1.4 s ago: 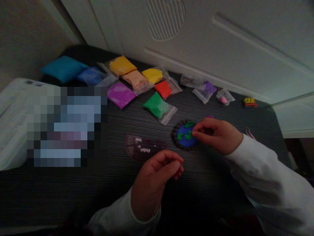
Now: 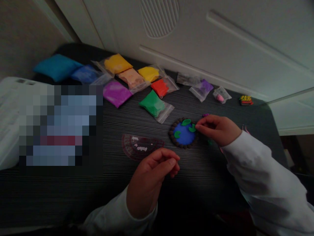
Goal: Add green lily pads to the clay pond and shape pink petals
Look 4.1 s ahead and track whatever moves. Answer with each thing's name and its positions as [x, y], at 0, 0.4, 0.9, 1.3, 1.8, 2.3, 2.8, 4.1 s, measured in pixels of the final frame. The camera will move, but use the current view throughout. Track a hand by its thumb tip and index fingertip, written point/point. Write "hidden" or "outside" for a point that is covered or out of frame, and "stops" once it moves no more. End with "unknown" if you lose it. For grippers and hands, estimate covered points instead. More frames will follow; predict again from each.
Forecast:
green clay lily pad: [192, 128] [191, 129] [191, 130] [192, 131] [192, 132] [191, 131] [194, 140] [195, 182]
left hand: [176, 159]/[178, 158] [176, 160]/[179, 159] [177, 160]/[179, 160] [176, 160]/[179, 160] [177, 161]/[180, 160] [177, 161]/[179, 160] [177, 160]/[180, 158] [191, 182]/[196, 178]
right hand: [196, 127]/[196, 128] [195, 129]/[196, 129] [195, 129]/[196, 130] [195, 129]/[198, 130] [199, 135]/[198, 131] [195, 135]/[197, 126] [197, 145]/[197, 140] [198, 188]/[200, 180]

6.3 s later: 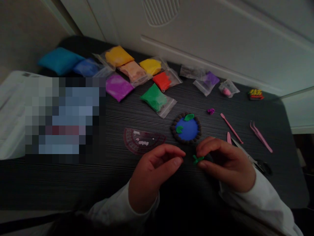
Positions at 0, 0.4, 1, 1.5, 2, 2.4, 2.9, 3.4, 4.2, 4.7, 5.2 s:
green clay lily pad: [198, 159] [201, 127] [196, 126] stops
left hand: [181, 160]/[184, 155] [178, 160]/[181, 159] [178, 161]/[180, 162] [178, 159]/[179, 162] [177, 159]/[179, 162] [177, 159]/[179, 164] [177, 159]/[179, 163] [177, 159]/[178, 164] [176, 159]/[179, 162] [186, 165]/[192, 165] [197, 127]/[195, 124]
right hand: [200, 165]/[200, 158] [202, 128]/[202, 125] [198, 126]/[195, 122] [198, 125]/[194, 121] [197, 125]/[195, 119] [197, 126]/[195, 119] [198, 126]/[195, 119] [197, 126]/[195, 119] [210, 126]/[209, 122] [208, 133]/[205, 126] [213, 133]/[207, 130]

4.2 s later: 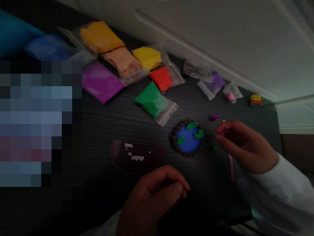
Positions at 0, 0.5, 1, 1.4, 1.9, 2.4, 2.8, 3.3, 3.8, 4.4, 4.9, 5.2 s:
left hand: [182, 186]/[186, 191] [195, 194]/[202, 195] [204, 140]/[200, 136] [184, 133]/[181, 125] [183, 133]/[182, 127] [184, 133]/[183, 128] [185, 134]/[183, 125] [186, 135]/[186, 121] [187, 135]/[187, 123] stops
right hand: [217, 139]/[216, 133] [214, 146]/[209, 136] [219, 146]/[211, 141] [218, 146]/[209, 140] [217, 146]/[208, 140] [217, 148]/[207, 141] [220, 146]/[212, 136] [214, 146]/[206, 135] [214, 153]/[204, 137] [211, 151]/[203, 136] stops

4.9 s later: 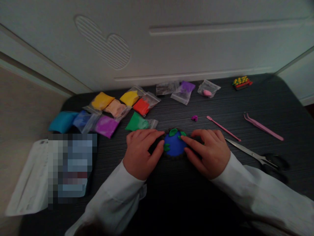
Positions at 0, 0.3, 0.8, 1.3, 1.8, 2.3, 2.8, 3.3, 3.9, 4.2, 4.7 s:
left hand: [163, 143]/[165, 134] [163, 143]/[164, 134] [163, 143]/[165, 133] [167, 146]/[167, 131] [168, 147]/[167, 132] [167, 146]/[165, 130] [163, 144]/[164, 133] [163, 143]/[163, 134] [161, 143]/[163, 135] [158, 143]/[162, 141] [160, 150]/[166, 149]
right hand: [188, 150]/[182, 137] [188, 150]/[182, 137] [188, 150]/[183, 136] [184, 147]/[183, 128] [183, 147]/[183, 129] [186, 148]/[182, 136] [187, 149]/[182, 138] [187, 147]/[183, 137] [188, 148]/[182, 138] [189, 147]/[183, 137] [189, 146]/[184, 136]

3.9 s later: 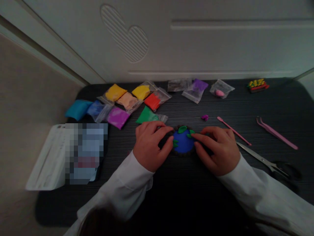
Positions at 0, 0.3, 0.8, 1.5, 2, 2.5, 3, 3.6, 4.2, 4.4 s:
left hand: [171, 138]/[173, 130] [168, 138]/[172, 136] [169, 144]/[175, 145] [169, 144]/[175, 145] [163, 136]/[169, 137] [154, 129]/[157, 118] [152, 128]/[157, 119] [149, 178]/[147, 158] [150, 189]/[150, 171] [150, 187]/[150, 169]
right hand: [197, 145]/[192, 135] [198, 145]/[193, 135] [198, 144]/[194, 133] [199, 144]/[194, 134] [198, 145]/[193, 135] [199, 144]/[194, 134] [205, 144]/[200, 134] [285, 158]/[271, 142] [219, 147]/[214, 143] [222, 146]/[216, 140]

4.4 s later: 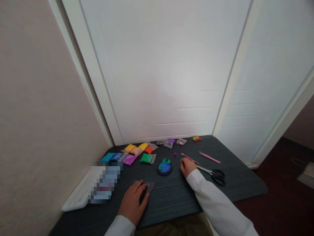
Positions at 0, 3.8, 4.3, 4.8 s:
left hand: [146, 195]/[147, 185] [96, 210]/[100, 199] [90, 158]/[98, 153] [146, 178]/[145, 173]
right hand: [182, 164]/[180, 162] [182, 164]/[180, 160] [178, 160]/[182, 161] [175, 155]/[176, 154]

